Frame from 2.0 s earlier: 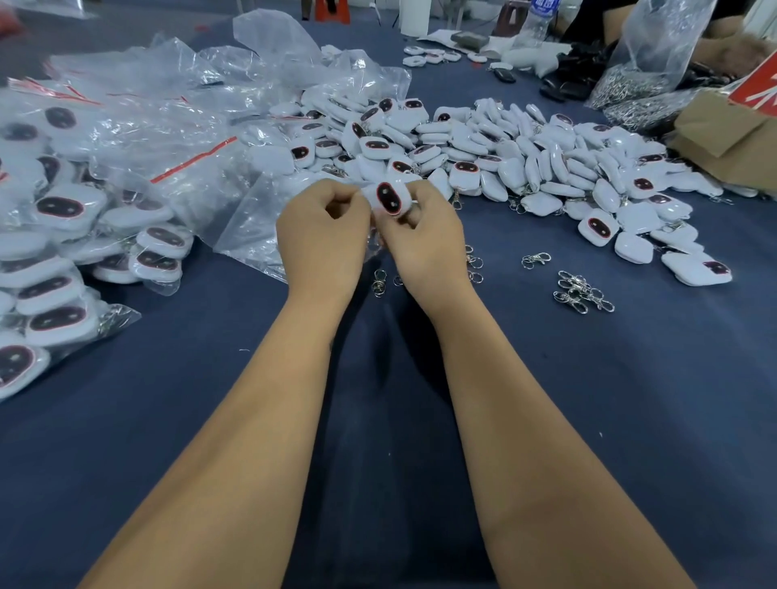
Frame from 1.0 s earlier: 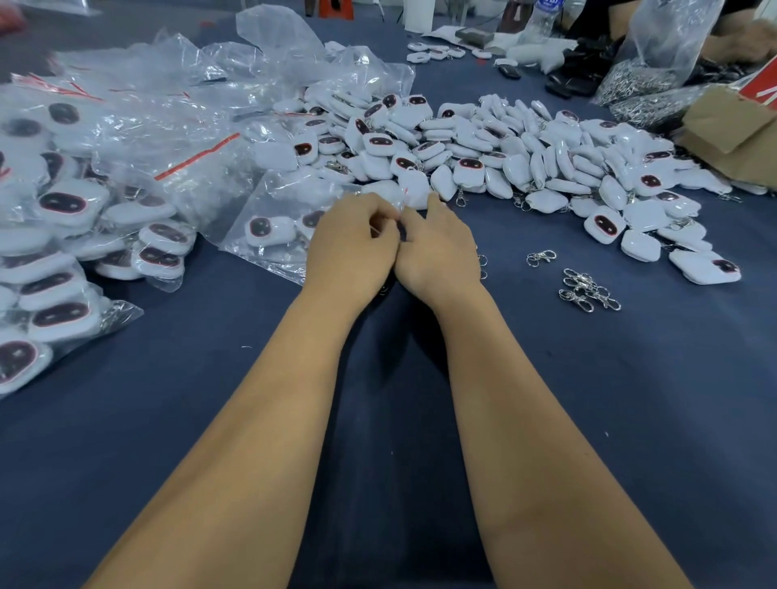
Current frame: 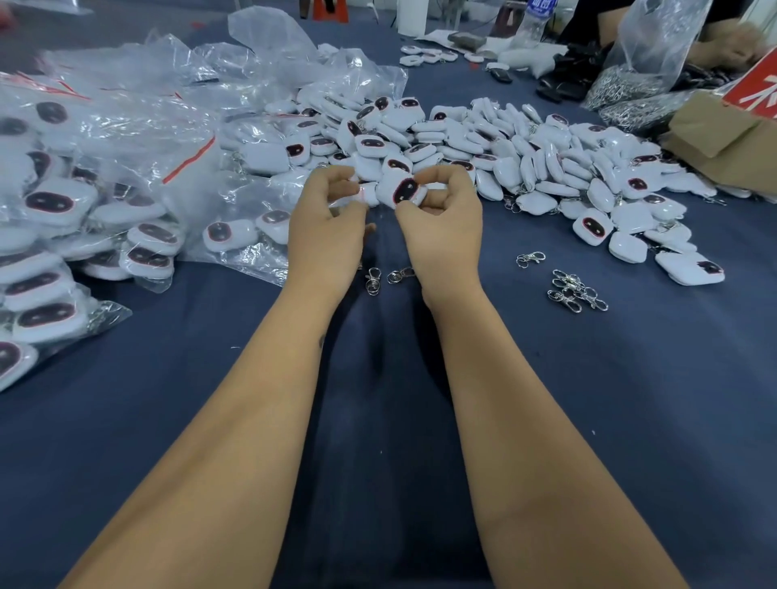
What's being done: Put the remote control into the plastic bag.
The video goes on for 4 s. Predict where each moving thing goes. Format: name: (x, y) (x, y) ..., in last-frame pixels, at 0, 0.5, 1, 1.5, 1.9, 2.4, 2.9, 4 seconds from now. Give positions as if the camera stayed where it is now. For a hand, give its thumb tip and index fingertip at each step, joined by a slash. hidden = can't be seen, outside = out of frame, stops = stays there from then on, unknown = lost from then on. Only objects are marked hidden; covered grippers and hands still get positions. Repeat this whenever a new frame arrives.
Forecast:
white remote control: (399, 189) (387, 204) (387, 211) (380, 208) (380, 209) (382, 209) (375, 201) (416, 185)
left hand: (356, 204)/(358, 173) (384, 217)/(393, 193) (387, 229)/(392, 175) (383, 223)/(390, 185) (376, 220)/(388, 192) (375, 216)/(396, 194) (367, 205)/(381, 178) (366, 217)/(344, 194)
right hand: (406, 201)/(413, 184) (404, 203)/(403, 178) (391, 209)/(387, 189) (386, 212)/(377, 197) (387, 216)/(375, 201) (389, 220)/(376, 203) (373, 221)/(366, 196) (407, 207)/(417, 191)

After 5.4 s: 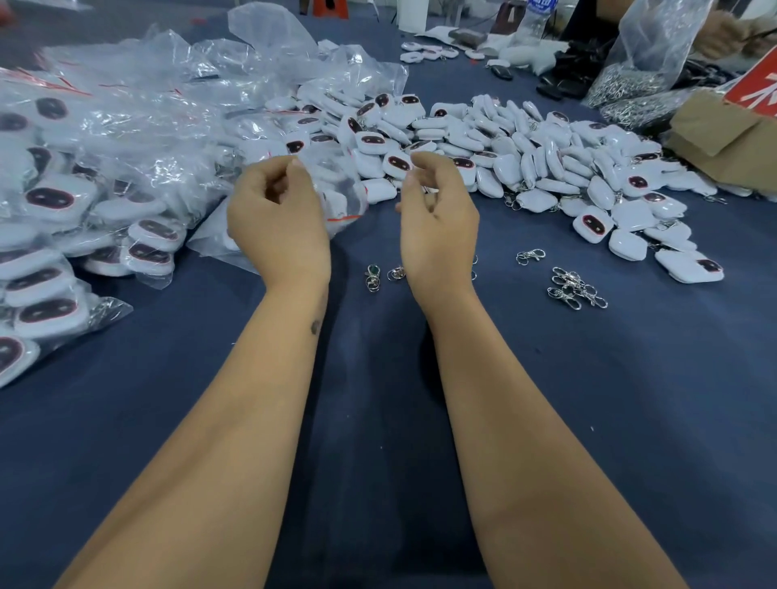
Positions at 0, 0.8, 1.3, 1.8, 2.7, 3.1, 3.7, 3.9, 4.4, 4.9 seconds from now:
clear zip bag with red seal: (285, 200) (260, 205) (257, 201) (260, 212) (247, 217) stops
white remote control: hidden hidden hidden hidden (357, 191) (384, 193) (382, 198) (382, 200) stops
white remote control: (463, 170) (463, 170) (463, 170) (475, 178) stops
white remote control: hidden hidden hidden (457, 192) (484, 231) stops
left hand: (288, 164)/(297, 160) (288, 183)/(299, 181) (301, 182)/(310, 181) (318, 185)/(322, 186) (324, 174)/(358, 181) (383, 216)/(371, 186) (370, 210)/(382, 185) (369, 210)/(383, 189) (373, 207)/(382, 190) (372, 212)/(378, 197)
right hand: (412, 180)/(407, 158) (378, 172)/(392, 143) (343, 153)/(349, 126) (375, 209)/(373, 164) (354, 185)/(360, 182) (398, 203)/(417, 175) (377, 217)/(378, 195) (378, 217)/(380, 197) (384, 208)/(378, 197) (391, 204)/(381, 197)

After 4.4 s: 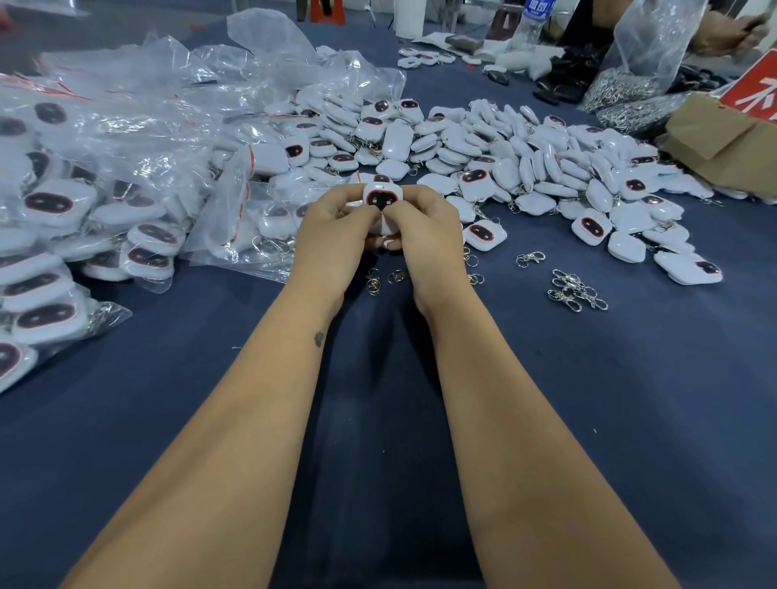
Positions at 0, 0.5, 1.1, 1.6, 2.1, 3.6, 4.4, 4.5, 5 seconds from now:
left hand: (373, 210)/(382, 194) (372, 216)/(378, 200) (374, 203)/(380, 198) (371, 205)/(381, 196) (356, 205)/(372, 182) (358, 188)/(370, 171) (347, 199)/(372, 189) (358, 202)/(383, 190) (362, 196)/(365, 165)
right hand: (384, 211)/(378, 200) (391, 207)/(381, 200) (389, 209)/(378, 200) (380, 219)/(378, 202) (388, 213)/(396, 195) (373, 225)/(352, 220) (403, 217)/(392, 203) (413, 199)/(402, 189) (377, 213)/(388, 182)

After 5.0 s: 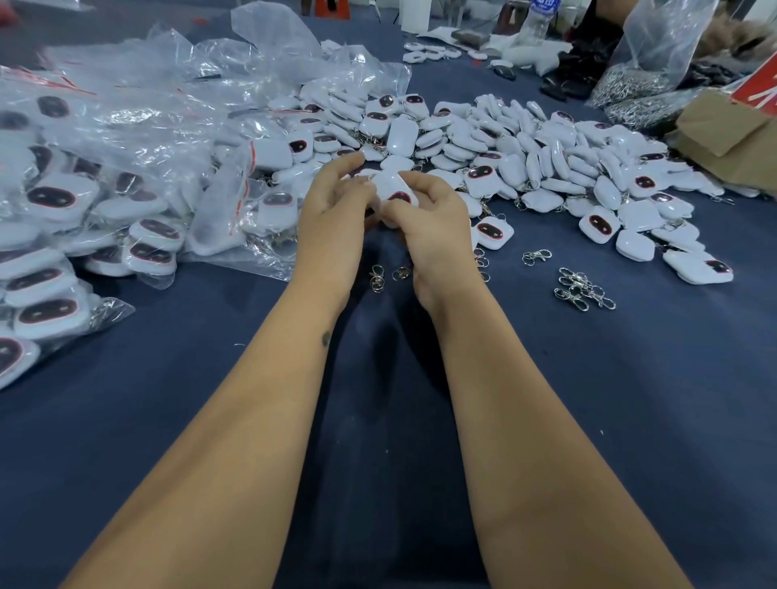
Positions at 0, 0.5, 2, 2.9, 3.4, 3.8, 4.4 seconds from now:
white remote control: (392, 193) (388, 179) (384, 200) (378, 200) (413, 177) (413, 172) (411, 170)
left hand: (366, 192)/(370, 160) (357, 175)/(380, 173) (371, 192)/(396, 173) (376, 194)/(388, 179) (343, 195)/(350, 180) (353, 219)/(342, 189) (363, 226)/(332, 202)
right hand: (382, 209)/(393, 177) (382, 192)/(379, 175) (388, 197)/(371, 189) (379, 206)/(366, 195) (419, 182)/(419, 184) (414, 177)/(421, 174) (412, 179)/(412, 176)

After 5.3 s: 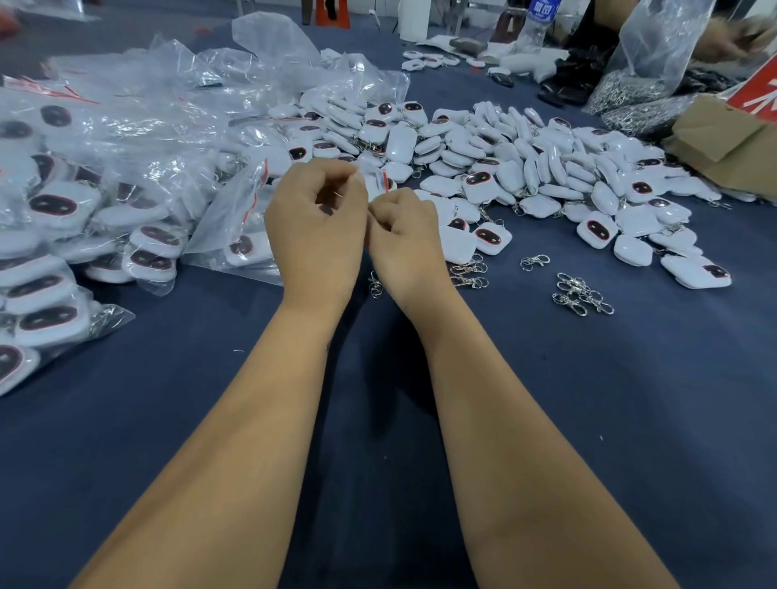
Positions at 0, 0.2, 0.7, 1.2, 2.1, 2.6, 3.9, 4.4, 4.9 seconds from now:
white remote control: (455, 244) (447, 237) (427, 221) (400, 202) (389, 210) (388, 210) (387, 217) (402, 196) (420, 184)
left hand: (349, 179)/(359, 173) (361, 209)/(368, 199) (336, 235)/(340, 218) (386, 219)/(407, 187) (381, 223)/(393, 186) (379, 220)/(393, 194) (376, 212)/(387, 198) (370, 206)/(385, 173) (344, 220)/(342, 217)
right hand: (356, 209)/(358, 245) (403, 215)/(388, 194) (432, 236)/(434, 192) (418, 189)/(422, 186) (391, 232)/(381, 214) (391, 231)/(377, 211) (389, 214)/(373, 208) (404, 194)/(399, 191) (425, 188)/(425, 179)

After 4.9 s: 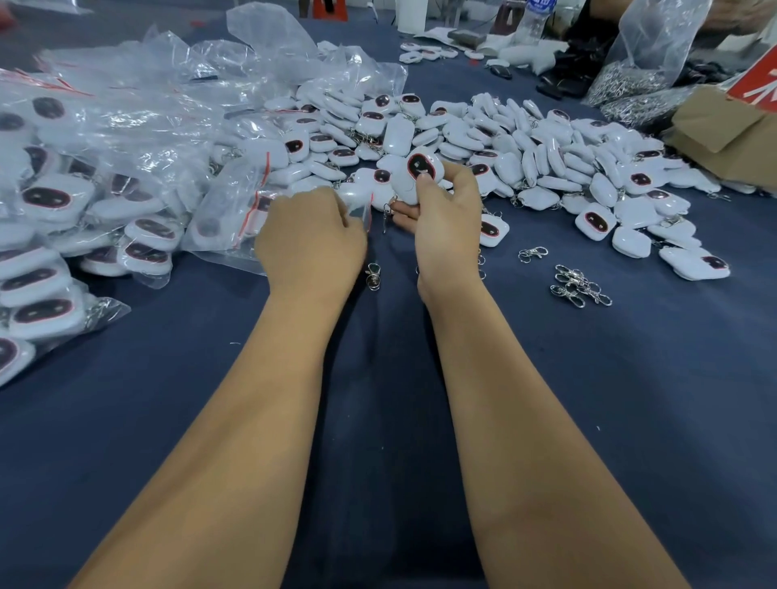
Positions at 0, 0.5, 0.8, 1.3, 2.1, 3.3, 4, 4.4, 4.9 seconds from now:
clear zip bag with red seal: (253, 214) (255, 211) (258, 204) (258, 196) (249, 218) stops
white remote control: (416, 175) (371, 173) (349, 194) (318, 199) hidden hidden hidden hidden hidden
white remote control: hidden hidden hidden (421, 199) (413, 203) (380, 206) stops
left hand: (341, 212)/(338, 210) (337, 172)/(347, 167) (311, 155)/(321, 161) (265, 147)/(272, 150) (344, 210)/(357, 182) (385, 219)/(386, 194) (385, 216)/(387, 195) (377, 210)/(388, 201) (370, 200)/(383, 197)
right hand: (422, 179)/(422, 170) (373, 181)/(380, 174) (374, 182)/(358, 171) (428, 213)/(410, 179) (404, 192)/(407, 177) (387, 210)/(374, 186) (388, 211)/(375, 188) (394, 215)/(379, 192) (389, 218)/(375, 187)

